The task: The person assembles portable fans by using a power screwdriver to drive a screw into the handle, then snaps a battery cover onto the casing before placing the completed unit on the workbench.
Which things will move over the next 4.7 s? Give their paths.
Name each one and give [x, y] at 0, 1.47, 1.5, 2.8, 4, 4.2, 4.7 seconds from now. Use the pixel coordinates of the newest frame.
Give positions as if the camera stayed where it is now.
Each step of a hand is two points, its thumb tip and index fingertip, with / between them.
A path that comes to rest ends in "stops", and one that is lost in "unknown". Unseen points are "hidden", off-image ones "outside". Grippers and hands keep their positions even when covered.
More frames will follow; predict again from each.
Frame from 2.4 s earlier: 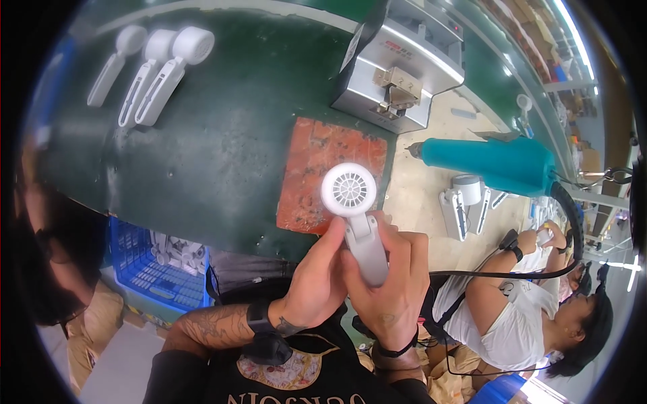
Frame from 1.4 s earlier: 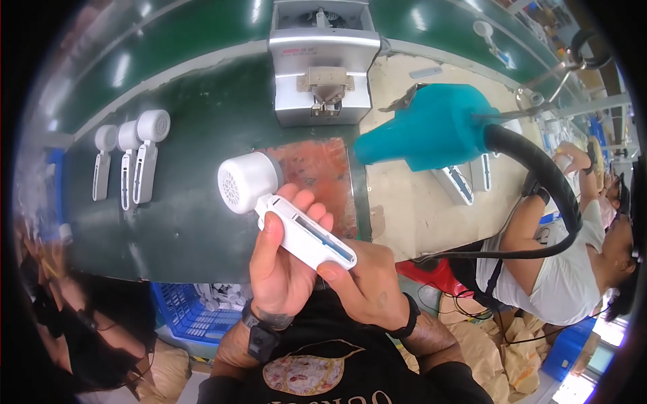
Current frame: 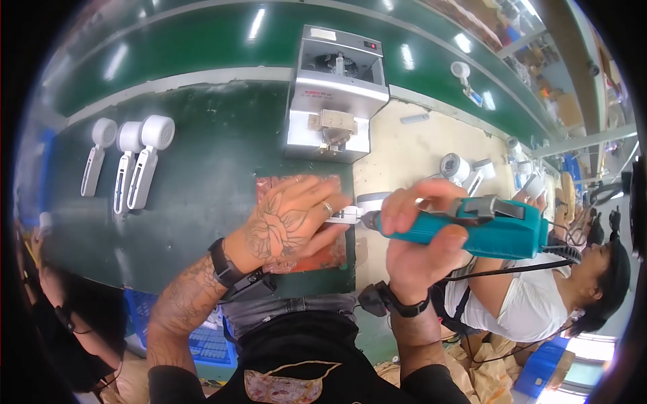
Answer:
white handheld fan: [349, 213] [338, 211] [337, 211] [330, 202] [334, 203] [323, 201] [330, 198]
teal power screwdriver: [465, 227] [445, 207] [447, 205] [405, 109] [435, 124] [401, 84] [442, 183]
left hand: [337, 225]/[347, 202] [339, 226]/[344, 203] [338, 226]/[345, 204] [333, 219]/[334, 188] [335, 216]/[339, 189] [330, 212]/[341, 187] [330, 209]/[339, 188]
right hand: [475, 242]/[421, 181] [458, 223]/[404, 181] [469, 222]/[411, 183] [377, 105]/[355, 104] [411, 104]/[382, 104] [374, 71]/[358, 78] [440, 185]/[396, 150]

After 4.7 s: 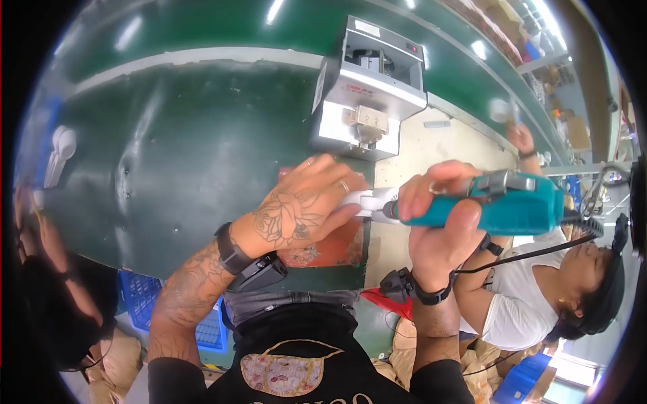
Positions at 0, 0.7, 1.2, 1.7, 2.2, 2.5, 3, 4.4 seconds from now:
white handheld fan: [364, 202] [366, 202] [361, 242] [106, 131] stops
teal power screwdriver: [480, 205] [464, 207] [499, 309] [508, 322] [512, 303] [503, 277] [492, 261] [453, 182]
white handheld fan: [445, 210] [445, 210] [445, 210] [445, 210] [445, 212] [434, 206] [421, 215] [355, 247]
left hand: [351, 208]/[361, 188] [347, 208]/[359, 187] [323, 247]/[333, 230] [344, 203]/[339, 177] [437, 245]/[443, 217] [426, 239]/[423, 204] [410, 226]/[402, 213] [357, 257]/[369, 242]
right hand: [477, 206]/[432, 162] [435, 210]/[413, 189] [494, 319]/[457, 277] [476, 339]/[451, 299] [475, 311]/[470, 273] [470, 274]/[460, 246] [462, 260]/[447, 232] [409, 290]/[422, 245]

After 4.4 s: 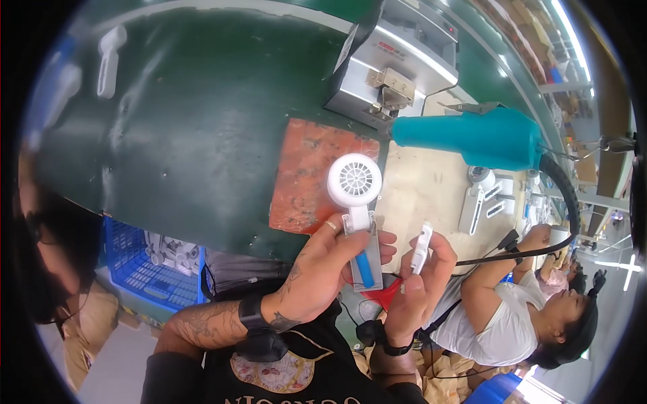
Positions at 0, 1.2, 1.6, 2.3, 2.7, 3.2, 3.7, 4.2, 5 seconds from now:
white handheld fan: [359, 220] [357, 224] [357, 217] [356, 215] [359, 214] [356, 217] [361, 218] [364, 221] [311, 196]
white battery cover: [421, 248] [375, 285] [404, 270] [397, 259] [390, 263] [418, 262] [393, 266] [375, 249] [329, 240]
left hand: [360, 231]/[374, 218] [356, 238]/[365, 206] [352, 224]/[366, 205] [349, 222]/[368, 208] [356, 236]/[370, 210] [363, 244]/[368, 210] [352, 221]/[369, 208] [339, 213]/[377, 209] [307, 205]/[325, 181]
right hand: [414, 276]/[431, 229] [367, 272]/[379, 258] [378, 260]/[393, 245] [374, 253]/[391, 250] [376, 254]/[387, 249] [386, 274]/[409, 241] [370, 275]/[409, 247] [362, 255]/[395, 235] [330, 278]/[352, 257]

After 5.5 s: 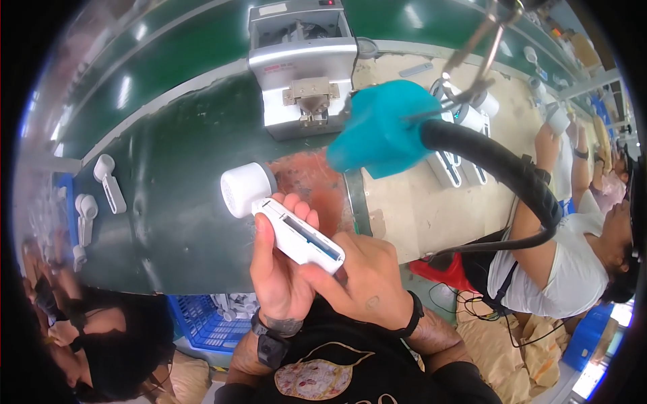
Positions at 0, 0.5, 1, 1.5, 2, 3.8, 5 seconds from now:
teal power screwdriver: [382, 131] [382, 131] [478, 193] [511, 168] [367, 24] [390, 34] [437, 157]
white handheld fan: [279, 217] [289, 199] [289, 212] [323, 179] [301, 175] stops
left hand: [250, 221]/[275, 193] [301, 213]/[294, 194] [310, 221]/[305, 195] [334, 191]/[331, 161] [328, 196]/[327, 161] [326, 197]/[325, 162] [323, 192]/[331, 161]
right hand: [310, 264]/[330, 254] [384, 196]/[438, 140] [444, 199]/[439, 145] [541, 191]/[434, 107] [297, 19]/[298, 32] [320, 18]/[318, 35] [371, 177]/[353, 133]

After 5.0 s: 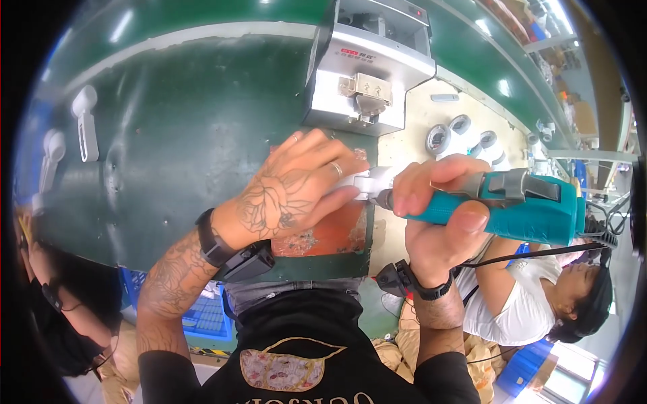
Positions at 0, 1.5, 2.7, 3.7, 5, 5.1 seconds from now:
teal power screwdriver: [490, 207] [498, 280] [488, 244] [493, 217] [508, 94] [487, 71]
white handheld fan: [360, 185] [137, 109] stops
white handheld fan: [440, 145] [440, 145] [380, 204] [365, 205] [368, 189] [364, 187]
left hand: [347, 195]/[364, 166] [205, 127]/[189, 93] [363, 218]/[370, 194] [362, 220]/[353, 196] [358, 199]/[362, 169] [354, 202]/[360, 170]
right hand: [469, 220]/[431, 161] [494, 301]/[470, 252] [479, 256]/[450, 211] [496, 242]/[440, 160] [498, 74]/[440, 47] [460, 45]/[420, 36]

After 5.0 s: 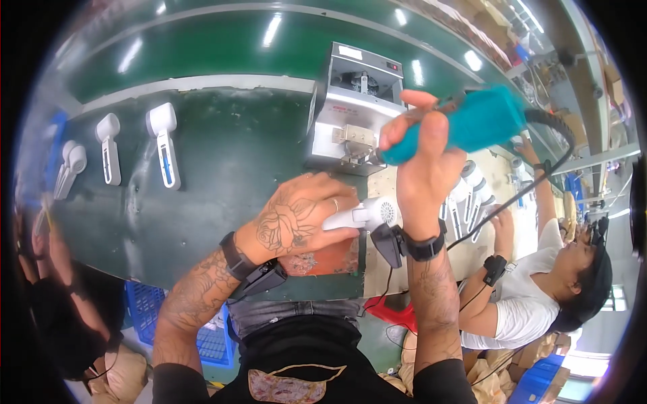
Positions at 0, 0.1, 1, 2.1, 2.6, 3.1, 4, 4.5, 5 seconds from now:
teal power screwdriver: [455, 127] [439, 113] [439, 170] [416, 112] [454, 208] [449, 204] [439, 189] [481, 297] [470, 293]
white handheld fan: [357, 216] [353, 215] [352, 213] [352, 215] [354, 215] [354, 214] [357, 219] [281, 213] [247, 212]
left hand: [350, 227]/[353, 202] [347, 229]/[351, 203] [346, 228]/[352, 201] [341, 223]/[353, 200] [342, 223]/[354, 200] [343, 223]/[353, 200] [341, 222]/[351, 196] [283, 238]/[289, 201] [237, 226]/[259, 203]
right hand: [441, 115]/[404, 99] [414, 98]/[389, 92] [418, 170]/[394, 154] [387, 108]/[372, 115] [439, 215]/[406, 182] [431, 209]/[400, 180] [398, 188]/[382, 186] [500, 315]/[467, 279] [464, 313]/[436, 274]

